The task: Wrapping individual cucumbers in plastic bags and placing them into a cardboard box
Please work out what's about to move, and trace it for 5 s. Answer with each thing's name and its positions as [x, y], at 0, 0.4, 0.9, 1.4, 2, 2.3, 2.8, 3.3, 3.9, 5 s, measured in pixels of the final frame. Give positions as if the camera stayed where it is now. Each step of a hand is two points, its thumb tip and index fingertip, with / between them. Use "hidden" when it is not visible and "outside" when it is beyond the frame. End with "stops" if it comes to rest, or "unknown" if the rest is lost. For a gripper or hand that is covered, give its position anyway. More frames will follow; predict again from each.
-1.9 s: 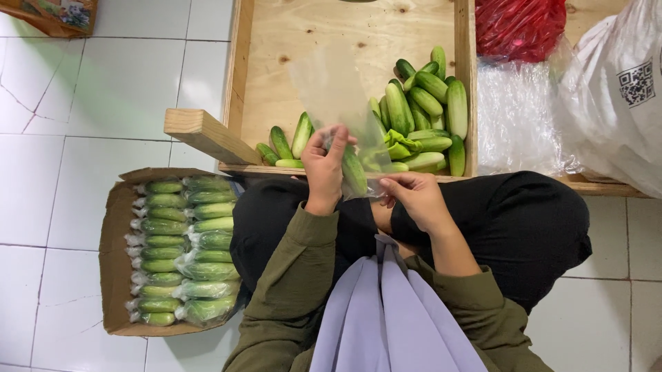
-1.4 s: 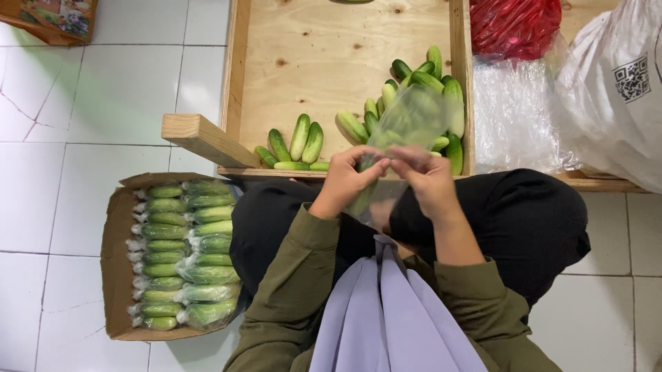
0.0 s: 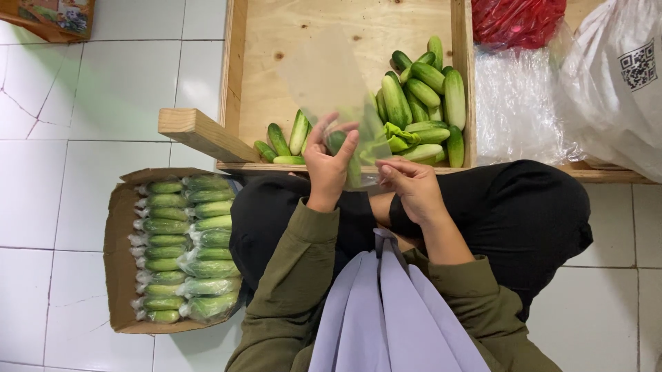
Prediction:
cucumber in a clear plastic bag: [348, 160] [368, 164] [359, 165] [352, 166] [351, 165] [350, 163] [352, 161] [354, 159] [362, 155] [357, 209]
left hand: [357, 134]/[335, 112] [393, 165]/[377, 119] [382, 148]/[373, 131] [357, 131]/[357, 128] [348, 136]/[351, 117] [347, 134]/[348, 118] [347, 129]/[351, 126] [333, 125]/[347, 127] [355, 138]/[347, 127] [395, 190]/[385, 199]
right hand: [380, 168]/[380, 160] [379, 166]/[385, 140] [425, 129]/[418, 117] [384, 161]/[381, 149] [382, 162]/[382, 147] [380, 162]/[382, 146] [353, 177]/[355, 161] [348, 187]/[349, 163] [364, 174]/[375, 149] [380, 195]/[381, 157]

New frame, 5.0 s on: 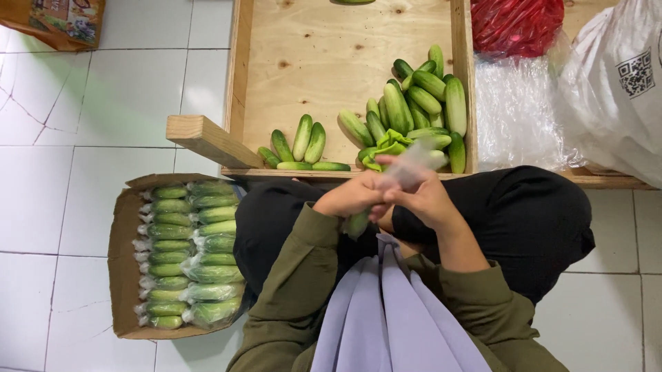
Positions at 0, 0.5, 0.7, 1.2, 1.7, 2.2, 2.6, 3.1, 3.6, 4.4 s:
cucumber in a clear plastic bag: [361, 216] [355, 222] [354, 226] [354, 210] [366, 178] [398, 174] [387, 167] [381, 169] [374, 175] [390, 194]
left hand: [398, 196]/[388, 205] [396, 190]/[380, 207] [400, 198]/[381, 212] [388, 193]/[386, 199] [385, 172]/[386, 164] [374, 150]/[372, 150] [374, 149]/[370, 150] [371, 147]/[368, 149] [376, 149]/[373, 150] [401, 169]/[394, 162]
right hand: [383, 202]/[384, 164] [476, 139]/[443, 126] [402, 215]/[386, 163] [430, 167]/[423, 164] [434, 156]/[434, 148] [365, 167]/[363, 166] [369, 170]/[368, 168] [359, 172]/[359, 171] [372, 168]/[375, 165] [404, 155]/[406, 160]

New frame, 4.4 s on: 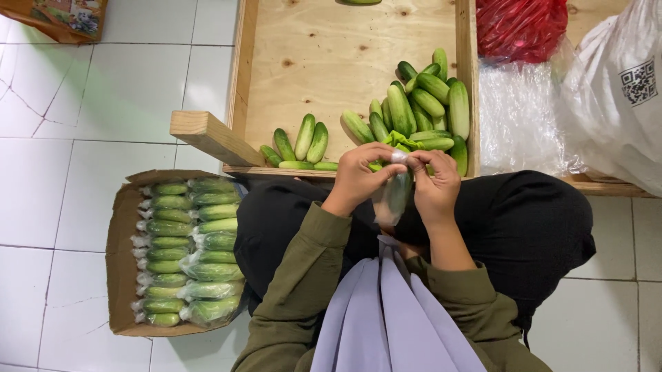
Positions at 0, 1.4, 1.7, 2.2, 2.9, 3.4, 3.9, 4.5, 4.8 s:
cucumber in a clear plastic bag: [394, 193] [383, 191] [377, 191] [380, 190] [371, 186] [383, 190] [379, 193] [329, 178] [237, 213]
left hand: [406, 168]/[399, 161] [396, 174]/[389, 171] [388, 174]/[382, 170] [387, 176]/[384, 170] [376, 156]/[374, 150] [391, 169]/[389, 154] [393, 172]/[394, 151] [311, 161]/[296, 149] [198, 224]/[194, 212]
right hand: [409, 154]/[410, 160] [396, 162]/[393, 154] [389, 166]/[384, 151] [385, 168]/[380, 160] [380, 159]/[380, 157] [390, 156]/[389, 160] [405, 141]/[404, 149] [334, 173]/[318, 172] [239, 229]/[223, 206]

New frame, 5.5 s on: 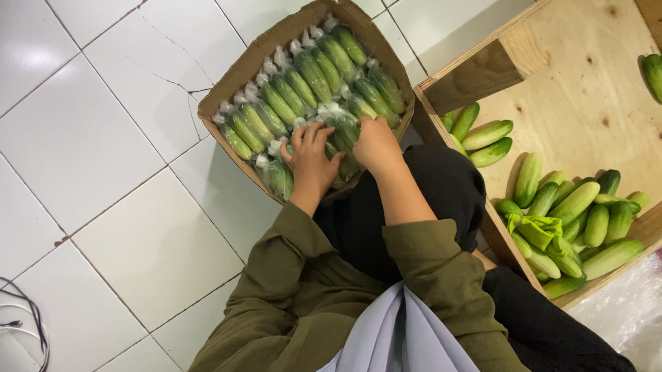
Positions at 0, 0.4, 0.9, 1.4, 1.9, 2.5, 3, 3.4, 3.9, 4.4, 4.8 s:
cucumber in a clear plastic bag: [349, 136] [351, 128] [352, 132] [351, 122] [346, 143] stops
lime green cloth: [538, 229] [538, 229] [538, 229] [538, 229] [538, 229] [538, 229] [553, 247] [502, 241] [524, 255] [603, 289] [602, 285]
green cucumber: [543, 199] [543, 199] [543, 199] [543, 199] [543, 199] [543, 199] [543, 199] [543, 199] [545, 208] [611, 243] [561, 232]
left hand: [340, 154]/[332, 133] [343, 156]/[335, 137] [344, 156]/[338, 146] [349, 152]/[344, 139] [459, 167]/[462, 150] [500, 220]/[511, 207] [550, 274]/[554, 268] [540, 214]/[547, 215] [539, 210]/[544, 212] [617, 253]/[606, 233] [565, 232]/[556, 232]
right hand: [356, 145]/[361, 129] [366, 139]/[368, 120] [365, 142]/[365, 134] [362, 126]/[365, 121] [492, 183]/[495, 177] [523, 244]/[532, 238] [545, 259]/[539, 259] [521, 251]/[505, 245] [565, 271]/[530, 274] [628, 300]/[613, 322] [594, 297]/[618, 283]

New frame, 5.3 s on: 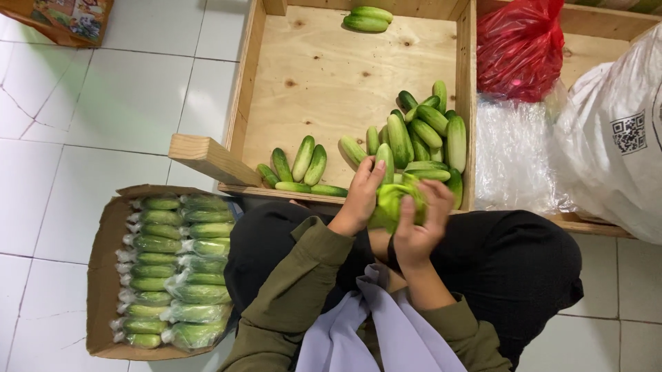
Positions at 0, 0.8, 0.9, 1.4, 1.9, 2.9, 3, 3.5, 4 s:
lime green cloth: [396, 202] [390, 194] [397, 192] [376, 185] [401, 186] [410, 181] [413, 180] [381, 183] [402, 201]
green cucumber: [385, 167] [395, 170] [394, 171] [375, 161] [394, 191] [391, 200] [393, 199] [382, 166] [388, 206]
left hand: [379, 159]/[387, 160] [385, 168]/[393, 173] [392, 170]/[395, 179] [340, 149]/[373, 142] [389, 164]/[403, 170] [406, 173]/[407, 179] [406, 173]/[408, 177] [373, 156]/[378, 162] [401, 181]/[401, 188]
right hand: [408, 194]/[416, 185] [387, 160]/[399, 159] [400, 151]/[403, 171] [373, 179]/[389, 152] [423, 146]/[415, 164] [408, 147]/[405, 157] [419, 143]/[411, 158] [374, 181]/[397, 158] [416, 166]/[415, 174]

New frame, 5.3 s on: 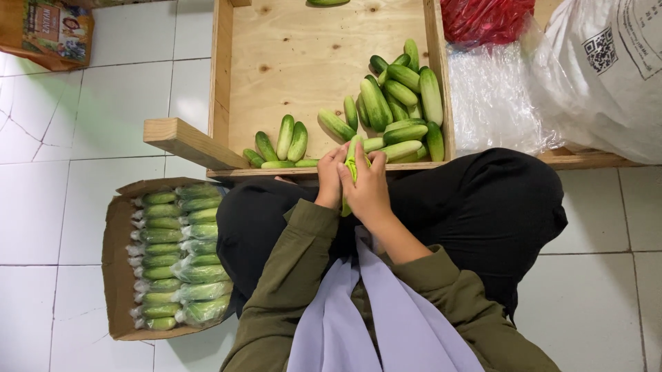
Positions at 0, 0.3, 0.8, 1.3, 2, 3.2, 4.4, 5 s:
lime green cloth: [351, 174] [391, 154] [360, 162] [376, 151] [393, 145] [386, 153] stops
green cucumber: [354, 157] [373, 185] [357, 172] [363, 179] [384, 154] [448, 193] [434, 196] [434, 144]
empty clear plastic bag: hidden hidden hidden hidden hidden hidden [436, 90] [396, 159]
left hand: [346, 147]/[351, 142] [377, 162]/[377, 175] [347, 157]/[352, 159] [363, 157]/[367, 157] [384, 151]/[380, 140] [487, 124]/[486, 110] [421, 122]/[414, 118] [374, 196]/[362, 192]
right hand: [340, 166]/[359, 143] [385, 145]/[395, 131] [350, 165]/[360, 145] [374, 143]/[389, 126] [379, 151]/[385, 141] [454, 181]/[440, 170] [443, 185]/[438, 174] [412, 144]/[433, 129]

